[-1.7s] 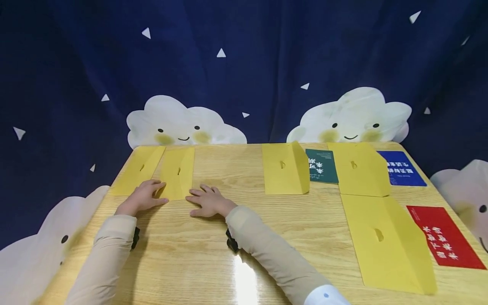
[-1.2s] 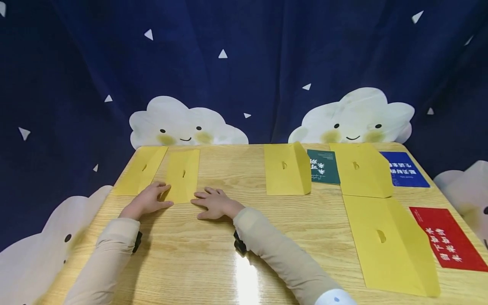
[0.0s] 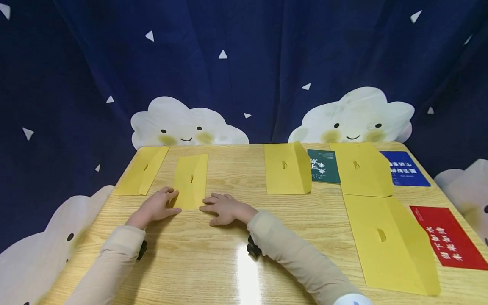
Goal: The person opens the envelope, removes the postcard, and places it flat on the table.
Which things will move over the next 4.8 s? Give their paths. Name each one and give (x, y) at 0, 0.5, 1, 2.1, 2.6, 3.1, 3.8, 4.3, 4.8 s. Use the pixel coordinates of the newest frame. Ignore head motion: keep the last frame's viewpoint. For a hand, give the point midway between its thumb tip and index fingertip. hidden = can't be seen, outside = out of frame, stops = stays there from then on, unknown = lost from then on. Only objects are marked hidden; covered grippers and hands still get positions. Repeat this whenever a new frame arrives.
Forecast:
yellow envelope: (190, 181) (193, 184) (195, 185) (199, 187) (203, 193) (206, 197) (213, 203) (219, 210) (224, 214)
right hand: (206, 216) (210, 220) (211, 216) (211, 203) (216, 209) (221, 214) (230, 222) (236, 230) (241, 233)

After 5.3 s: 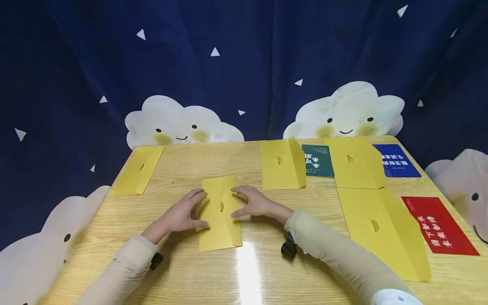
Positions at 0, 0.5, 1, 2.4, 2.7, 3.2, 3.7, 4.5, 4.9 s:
yellow envelope: (220, 211) (220, 212) (225, 220) (252, 230) (254, 234) (267, 236) (278, 234) (277, 230) (281, 231)
left hand: (211, 209) (215, 212) (220, 219) (246, 230) (248, 233) (261, 235) (272, 233) (270, 230) (279, 230)
right hand: (234, 202) (232, 208) (237, 216) (265, 227) (267, 229) (281, 233) (292, 230) (289, 227) unknown

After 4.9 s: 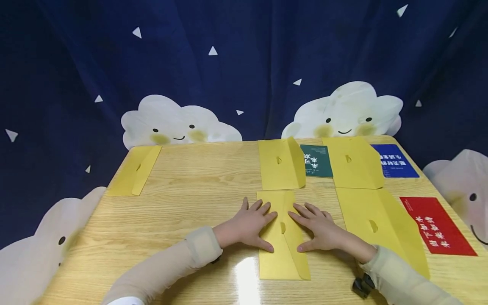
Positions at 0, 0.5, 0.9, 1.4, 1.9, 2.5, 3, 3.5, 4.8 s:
red postcard with white text: hidden hidden hidden (283, 229) (283, 229) (283, 229) (283, 229) hidden (294, 225)
left hand: (278, 231) (287, 230) (286, 228) (283, 228) (283, 228) (283, 229) (283, 228) (284, 227) (286, 208)

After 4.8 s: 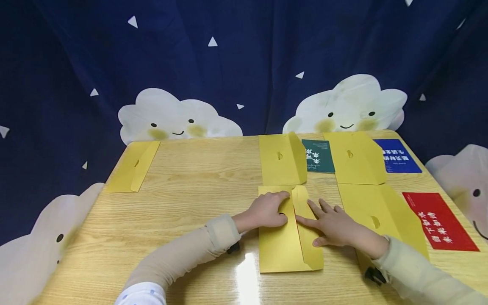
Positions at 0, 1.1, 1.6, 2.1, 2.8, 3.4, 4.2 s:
red postcard with white text: (297, 222) (300, 234) (300, 234) (299, 234) (301, 229) (306, 228) (313, 227)
left hand: (288, 205) (293, 210) (301, 217) stops
right hand: (304, 231) (301, 231) (301, 232) (301, 230) (299, 227) (309, 227) (321, 225)

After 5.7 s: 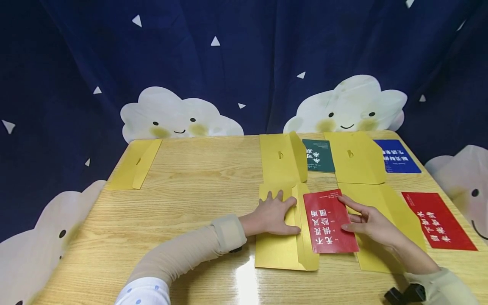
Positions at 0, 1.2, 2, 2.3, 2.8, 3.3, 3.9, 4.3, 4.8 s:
red postcard with white text: (329, 220) (347, 212) (334, 214) stops
left hand: (300, 217) (298, 219) (296, 222) (295, 219) (283, 210) (270, 206) (243, 200) (223, 197) (194, 187)
right hand: (341, 209) (361, 200) (347, 203) (349, 203) (354, 202) (332, 199) (303, 194) (280, 192) (248, 190)

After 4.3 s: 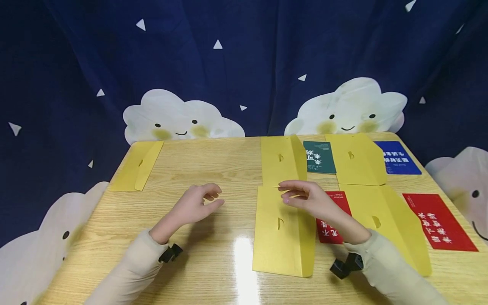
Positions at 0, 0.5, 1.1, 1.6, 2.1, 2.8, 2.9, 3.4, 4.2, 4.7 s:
yellow envelope: (137, 165) (137, 165) (137, 165) (137, 165) (142, 166) (147, 166) (149, 167) (155, 168) (158, 169) (164, 170)
left hand: (225, 198) (196, 188) (158, 181) (136, 176) unknown
right hand: (282, 193) (250, 191) (215, 182) (201, 183) (192, 190) (185, 192) (182, 193) (168, 203) (169, 203) unknown

